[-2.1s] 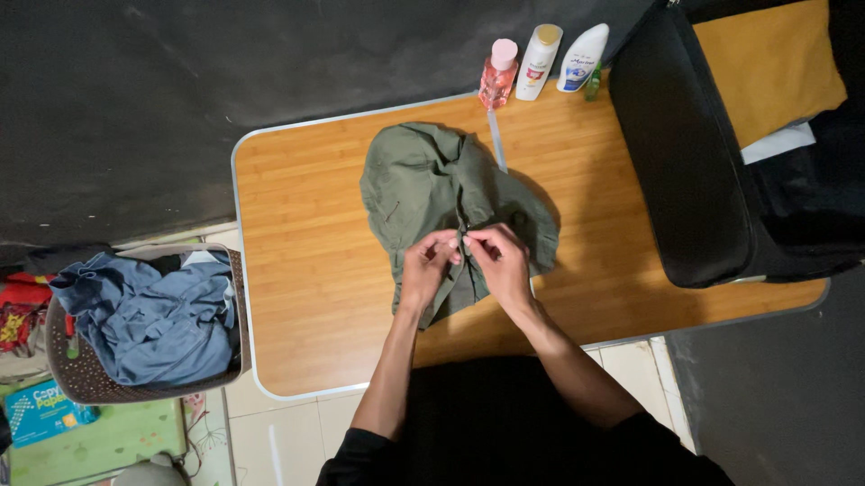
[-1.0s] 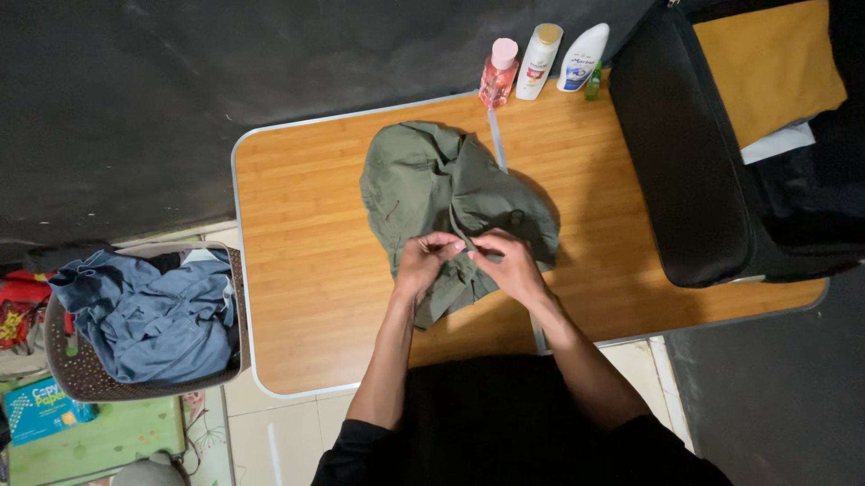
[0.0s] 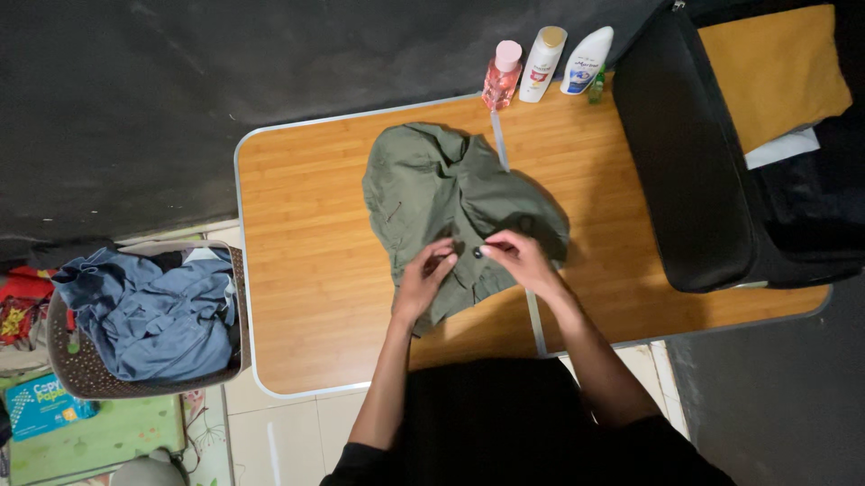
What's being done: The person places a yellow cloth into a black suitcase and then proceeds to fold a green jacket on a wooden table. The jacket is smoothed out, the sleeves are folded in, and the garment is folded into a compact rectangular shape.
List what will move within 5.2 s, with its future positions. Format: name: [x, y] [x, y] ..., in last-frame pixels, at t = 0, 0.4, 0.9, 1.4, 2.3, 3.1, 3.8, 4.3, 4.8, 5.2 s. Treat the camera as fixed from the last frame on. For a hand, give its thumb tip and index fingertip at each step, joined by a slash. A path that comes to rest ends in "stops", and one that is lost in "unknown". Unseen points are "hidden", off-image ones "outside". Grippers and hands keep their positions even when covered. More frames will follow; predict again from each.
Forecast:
olive green shorts: [459, 212] [462, 219] [461, 220] [449, 211] [446, 217] [441, 220] [434, 217] [430, 234] [426, 225] [426, 220]
left hand: [453, 261]/[451, 244] [412, 298]/[391, 287] [396, 283]/[388, 293] [359, 207]/[355, 206] [400, 216]/[402, 191] [330, 167]/[325, 176] [359, 158]/[360, 157] [418, 172]/[401, 169] [415, 160]/[408, 157] [414, 155]/[413, 159]
right hand: [485, 251]/[486, 243] [522, 292]/[518, 240] [548, 253]/[548, 242] [530, 218]/[539, 201] [452, 167]/[461, 154] [448, 162]/[456, 168] [469, 179]/[466, 166] [463, 250]/[451, 249] [464, 171]/[461, 161] [444, 172]/[431, 172]

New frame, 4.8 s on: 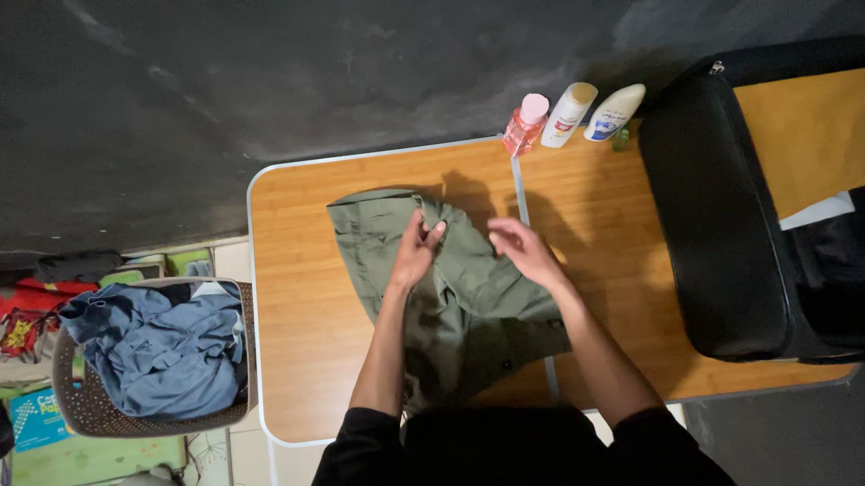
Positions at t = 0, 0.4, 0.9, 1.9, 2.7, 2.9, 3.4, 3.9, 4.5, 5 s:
olive green shorts: [453, 293] [453, 289] [461, 283] [439, 288] [458, 294] [464, 296] [488, 284] [486, 288] [485, 292] [484, 298]
left hand: [444, 226]/[436, 222] [444, 224]/[442, 226] [413, 222]/[410, 215] [400, 336]/[368, 324] [379, 345]/[365, 321] [358, 322]/[368, 300] [378, 341]/[372, 333] [356, 317]/[354, 327] [359, 382]/[344, 387] [327, 393]/[328, 395]
right hand: [495, 240]/[491, 227] [473, 238]/[458, 235] [532, 192]/[538, 186] [542, 226]/[563, 209] [530, 333]/[535, 335] [547, 322]/[553, 325] [581, 299]/[588, 302] [597, 343]/[601, 341] [602, 381]/[602, 388] [601, 375]/[611, 375]

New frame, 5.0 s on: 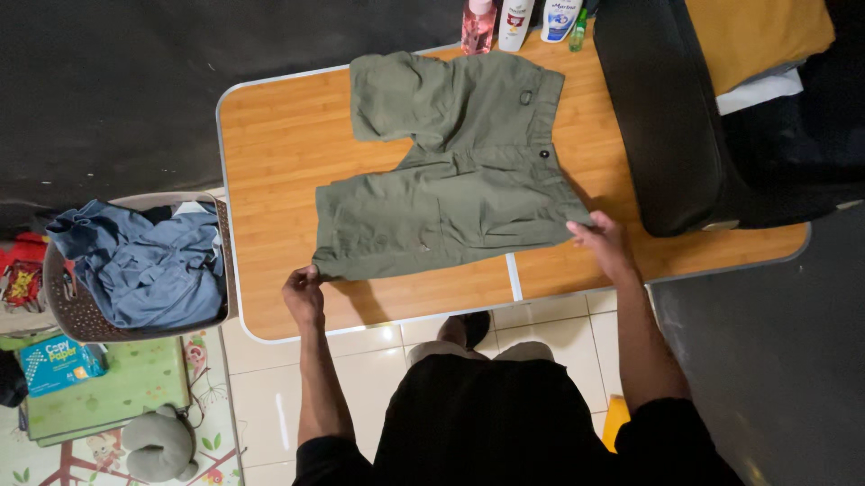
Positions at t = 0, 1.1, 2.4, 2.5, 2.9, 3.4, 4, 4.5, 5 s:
olive green shorts: [456, 162] [462, 162] [467, 178] [464, 180] [466, 178] [473, 172] [469, 172] [455, 166] [453, 178]
left hand: [315, 265]/[317, 269] [326, 268]/[326, 283] [335, 211]/[338, 216] [321, 210]/[325, 213] [343, 204]/[336, 198] [359, 121]/[344, 111] [371, 80]/[358, 72] [317, 79]/[309, 88] [345, 146]/[343, 152]
right hand: [568, 225]/[579, 227] [579, 220]/[589, 218] [555, 175]/[570, 174] [560, 171]/[573, 171] [565, 155]/[585, 148] [567, 97]/[585, 94] [564, 71]/[573, 81] [549, 55]/[557, 59] [534, 116]/[543, 118]

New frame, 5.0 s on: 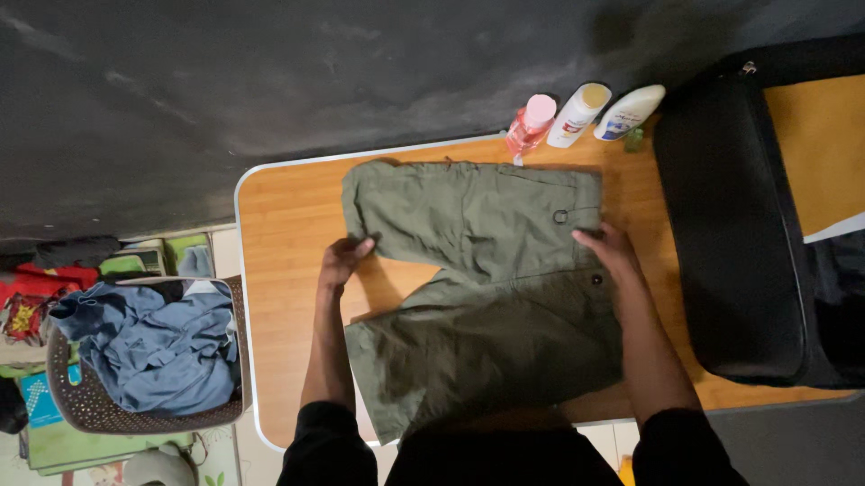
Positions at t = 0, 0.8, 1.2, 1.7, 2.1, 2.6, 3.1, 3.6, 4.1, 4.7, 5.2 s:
olive green shorts: [481, 288] [490, 277] [486, 274] [491, 270] [493, 275] [494, 272] [482, 272] [483, 273] [480, 285] [483, 295] [478, 304]
left hand: [368, 241]/[365, 244] [370, 219]/[373, 219] [417, 235]/[403, 229] [438, 241]/[441, 212] [438, 207]/[429, 181] [366, 196]/[369, 195] [344, 250]/[340, 252] [375, 293]/[352, 285] [372, 323]/[344, 318] [390, 328]/[378, 307] [388, 368]/[382, 360]
right hand: [574, 234]/[582, 232] [592, 243]/[604, 234] [580, 253]/[605, 236] [570, 254]/[595, 228] [584, 258]/[607, 239] [600, 248]/[611, 255] [599, 247]/[606, 251] [592, 269]/[604, 267] [595, 275]/[606, 272] [588, 299]/[611, 284] [451, 347]/[449, 322]

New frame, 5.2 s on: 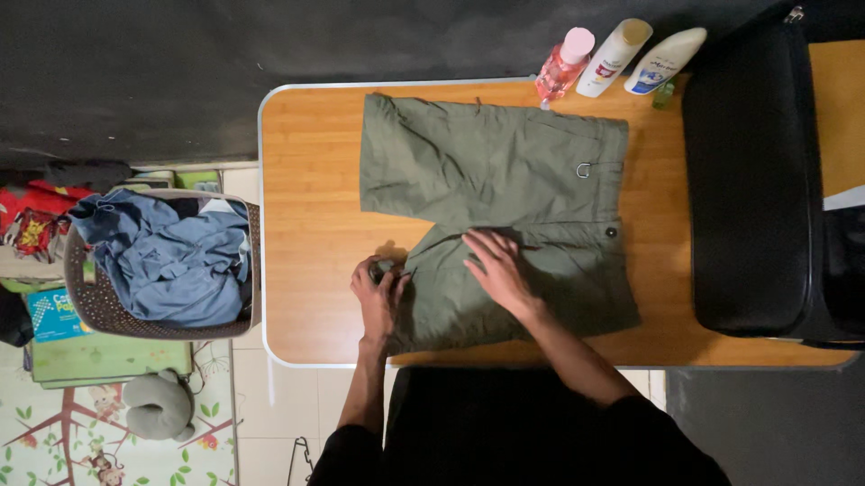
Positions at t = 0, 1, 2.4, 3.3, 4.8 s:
olive green shorts: [496, 227] [492, 234] [495, 211] [488, 202] [488, 202]
left hand: [403, 280]/[397, 270] [419, 261]/[423, 250] [380, 118]/[371, 118] [441, 128]/[421, 98] [462, 256]/[449, 229]
right hand: [467, 261]/[467, 237] [467, 270]/[468, 263] [614, 120]/[635, 116] [541, 123]/[566, 92] [529, 231]/[535, 222]

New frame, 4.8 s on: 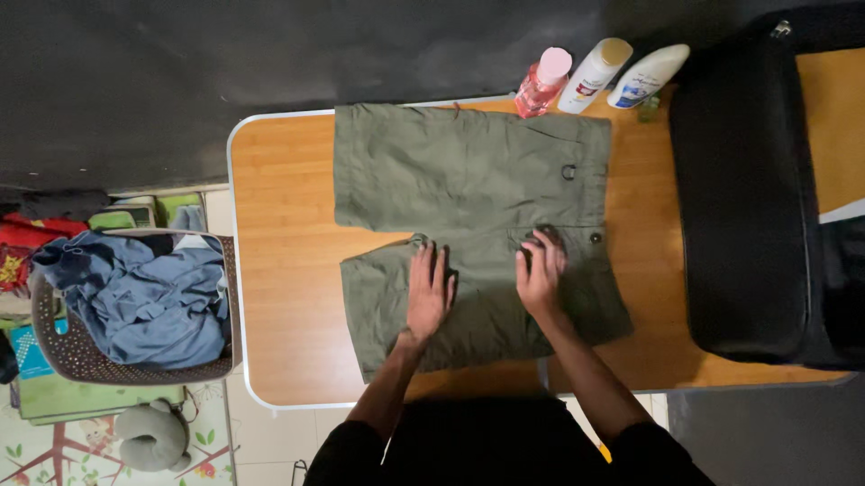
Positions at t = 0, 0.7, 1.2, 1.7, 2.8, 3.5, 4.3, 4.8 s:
olive green shorts: [476, 234] [476, 234] [476, 234] [476, 234] [479, 203] [478, 200] [483, 256] [477, 255]
left hand: [454, 279]/[440, 252] [438, 268]/[422, 240] [444, 292]/[431, 262] [397, 249]/[377, 232] [368, 92]/[359, 70] [336, 86]/[337, 85] [356, 318]/[361, 304] [352, 291]/[357, 298]
right hand: [520, 253]/[526, 243] [516, 280]/[536, 250] [528, 280]/[542, 253] [575, 246]/[597, 225] [589, 92]/[609, 74] [590, 118]/[602, 101] [612, 290]/[614, 275] [617, 262]/[615, 261]

